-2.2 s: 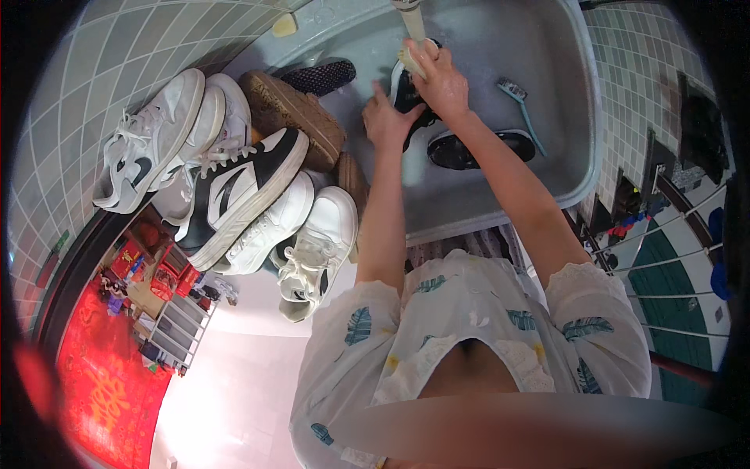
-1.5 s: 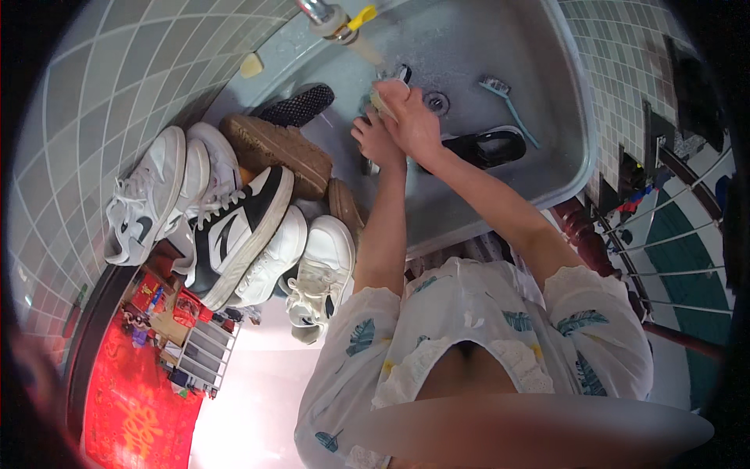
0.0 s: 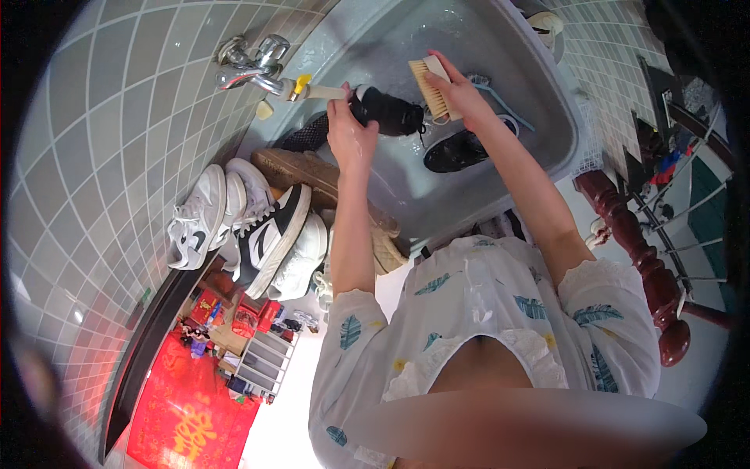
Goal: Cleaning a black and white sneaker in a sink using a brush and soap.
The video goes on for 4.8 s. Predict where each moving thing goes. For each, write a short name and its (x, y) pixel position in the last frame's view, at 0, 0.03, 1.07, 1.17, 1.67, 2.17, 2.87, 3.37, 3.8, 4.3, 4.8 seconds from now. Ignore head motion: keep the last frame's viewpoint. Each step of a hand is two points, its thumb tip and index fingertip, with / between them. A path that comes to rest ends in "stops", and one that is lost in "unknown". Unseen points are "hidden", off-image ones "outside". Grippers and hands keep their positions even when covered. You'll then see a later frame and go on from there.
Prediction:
black and white sneaker: (387, 111) (387, 111) (387, 100) (395, 121) (387, 124) (393, 84) (386, 84) (393, 80) (386, 78) (382, 88) (379, 103)
wooden scrub brush: (435, 88) (432, 89) (380, 115) (396, 75) (385, 77) (439, 73) (451, 68) (371, 110) (394, 58) (424, 51) (441, 75)
left hand: (370, 120)/(351, 88) (370, 125)/(352, 91) (382, 160)/(365, 132) (393, 160)/(376, 127) (382, 164)/(368, 143) (385, 96)/(383, 75) (361, 104)/(344, 95) (350, 98)/(331, 94) (362, 80)/(355, 65) (341, 101)/(329, 91) (343, 151)/(352, 140)
right hand: (428, 76)/(433, 56) (425, 78)/(430, 56) (381, 126)/(379, 102) (394, 84)/(395, 62) (385, 84)/(385, 58) (434, 63)/(459, 49) (446, 63)/(464, 37) (376, 125)/(368, 88) (389, 79)/(391, 44) (422, 66)/(428, 39) (438, 61)/(443, 55)

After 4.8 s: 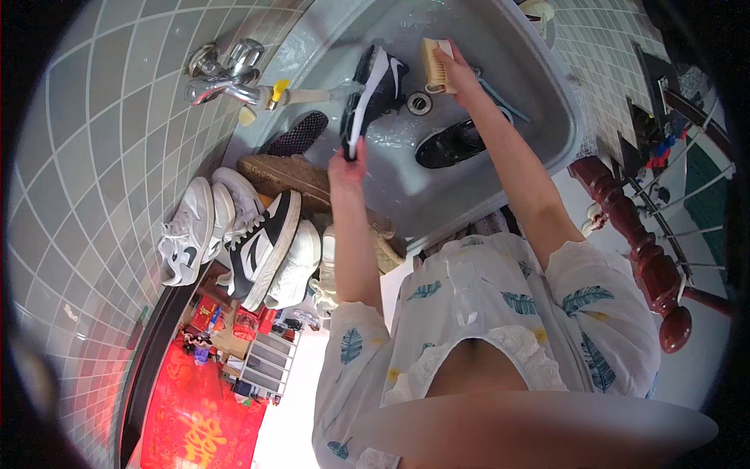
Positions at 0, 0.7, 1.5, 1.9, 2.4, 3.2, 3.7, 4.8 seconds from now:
black and white sneaker: (374, 94) (372, 89) (387, 87) (384, 91) (385, 107) (367, 98) (367, 106) (379, 120)
wooden scrub brush: (438, 64) (361, 112) (401, 43) (394, 58) (414, 67) (383, 53) (384, 92) (408, 101)
left hand: (336, 144)/(346, 133) (368, 117)/(342, 105) (396, 119)/(366, 91) (395, 120)/(365, 93) (384, 94)/(349, 83) (380, 102)/(350, 85) (381, 113)/(348, 92) (305, 67)/(295, 60)
right hand: (435, 50)/(440, 43) (376, 127)/(366, 103) (399, 51)/(410, 23) (393, 66)/(403, 40) (412, 54)/(412, 54) (377, 76)/(396, 31) (383, 107)/(398, 70) (395, 95)/(412, 85)

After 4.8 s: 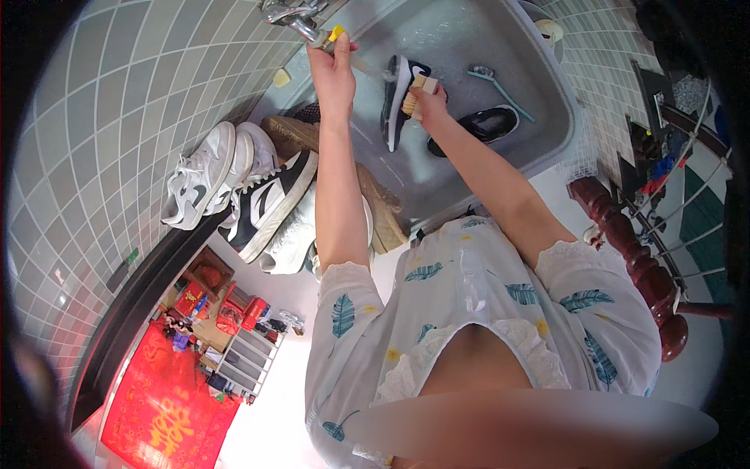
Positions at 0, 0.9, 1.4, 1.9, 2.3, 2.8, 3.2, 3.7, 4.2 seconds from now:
black and white sneaker: (397, 101) (397, 101) (397, 101) (408, 90) (404, 107) (382, 92) (409, 91) (413, 73) (414, 65)
wooden scrub brush: (420, 96) (398, 91) (382, 86) (438, 100) (439, 94) (410, 80) (430, 60) (439, 83) (388, 91)
left hand: (345, 36)/(336, 31) (344, 37)/(341, 41) (348, 38)/(343, 38) (389, 48)/(393, 47) (414, 83)/(388, 73) (407, 91)/(381, 71) (428, 94)/(404, 71) (398, 101)/(384, 83) (388, 91)/(371, 93)
right hand: (409, 89)/(425, 83) (387, 83)/(406, 75) (371, 80)/(390, 67) (428, 95)/(438, 89) (430, 88)/(436, 86) (410, 90)/(415, 67) (429, 63)/(435, 42) (426, 92)/(448, 57) (401, 91)/(393, 63)

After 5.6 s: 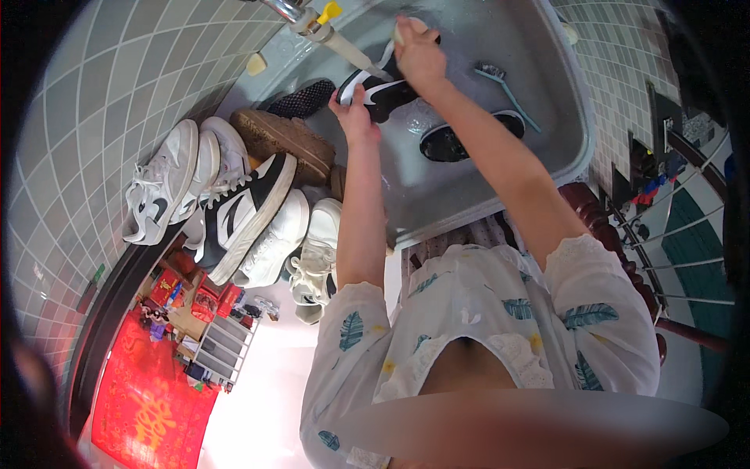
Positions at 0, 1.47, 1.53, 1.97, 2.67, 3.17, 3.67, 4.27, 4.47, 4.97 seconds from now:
black and white sneaker: (384, 84) (397, 50) (395, 47) (409, 54) (394, 55) (414, 46) (402, 47) (402, 49) (409, 51) (398, 55)
wooden scrub brush: (410, 32) (415, 82) (417, 75) (399, 93) (385, 96) (396, 83) (394, 86) (397, 81) (411, 77) (387, 112)
left hand: (359, 85)/(340, 88) (365, 60)/(343, 69) (365, 61)/(343, 69) (363, 70)/(351, 78) (350, 69)/(358, 71) (364, 65)/(370, 65) (360, 59)/(351, 67) (365, 73)/(366, 75) (373, 77)/(377, 80) (369, 79)/(382, 79)
right hand: (394, 52)/(396, 24) (401, 85)/(399, 65) (402, 81)/(400, 63) (389, 83)/(391, 82) (386, 102)/(390, 84) (395, 73)/(401, 64) (394, 87)/(400, 70) (408, 59)/(406, 60) (411, 58)/(411, 59) (398, 82)/(408, 73)

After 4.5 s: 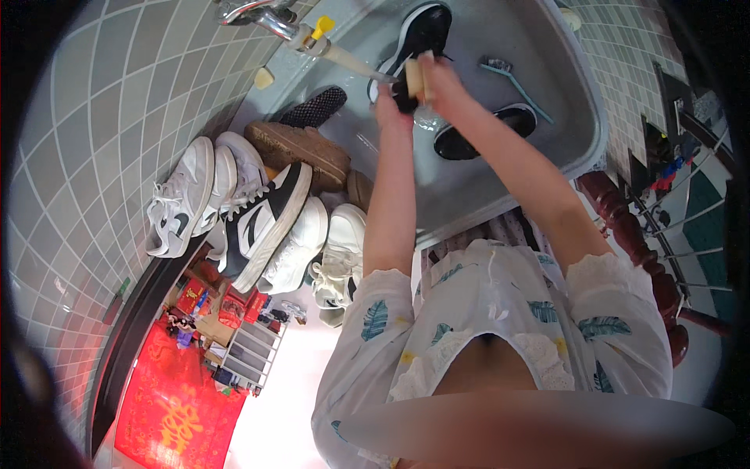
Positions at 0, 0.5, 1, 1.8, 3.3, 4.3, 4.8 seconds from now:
black and white sneaker: (414, 52) (404, 57) (416, 49) (417, 55) (402, 69) (405, 64) (405, 61)
wooden scrub brush: (417, 79) (393, 116) (420, 79) (426, 79) (443, 94) (467, 94) (442, 67)
left hand: (382, 81)/(386, 83) (377, 84)/(391, 82) (379, 86)/(395, 85) (381, 88)/(400, 82) (372, 111)/(388, 112) (398, 73)/(395, 75) (404, 67)/(405, 68)
right hand: (415, 59)/(416, 60) (405, 84)/(414, 75) (417, 69)/(421, 68) (419, 68)/(425, 69) (443, 96)/(450, 67) (460, 95)/(468, 74) (441, 75)/(453, 50)

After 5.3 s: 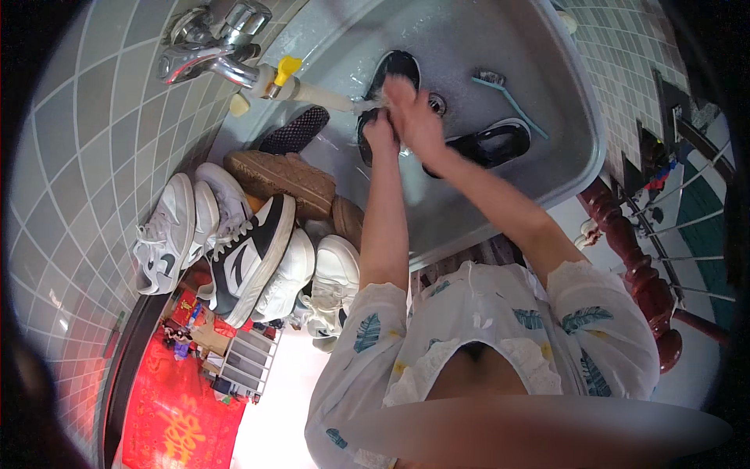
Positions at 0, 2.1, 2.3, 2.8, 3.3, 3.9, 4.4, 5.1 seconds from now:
black and white sneaker: (387, 96) (366, 115) (377, 109) (370, 115) (369, 114) (420, 99) (395, 105) (397, 106)
wooden scrub brush: (398, 100) (422, 101) stops
teal long-handled brush: (511, 100) (392, 114) (427, 166) (389, 142) (404, 125) (428, 97) (391, 101) hidden
left hand: (384, 106)/(387, 107) (372, 118)/(377, 122) (385, 134)/(371, 127) (372, 118)/(372, 108) (335, 120)/(349, 109) (384, 85)/(415, 75) (361, 86)/(387, 81) (370, 90)/(381, 88)
right hand: (398, 105)/(390, 77) (412, 132)/(402, 111) (454, 177)/(444, 153) (401, 159)/(396, 136) (389, 136)/(400, 145) (457, 106)/(448, 83) (413, 98)/(413, 98) (416, 103)/(415, 101)

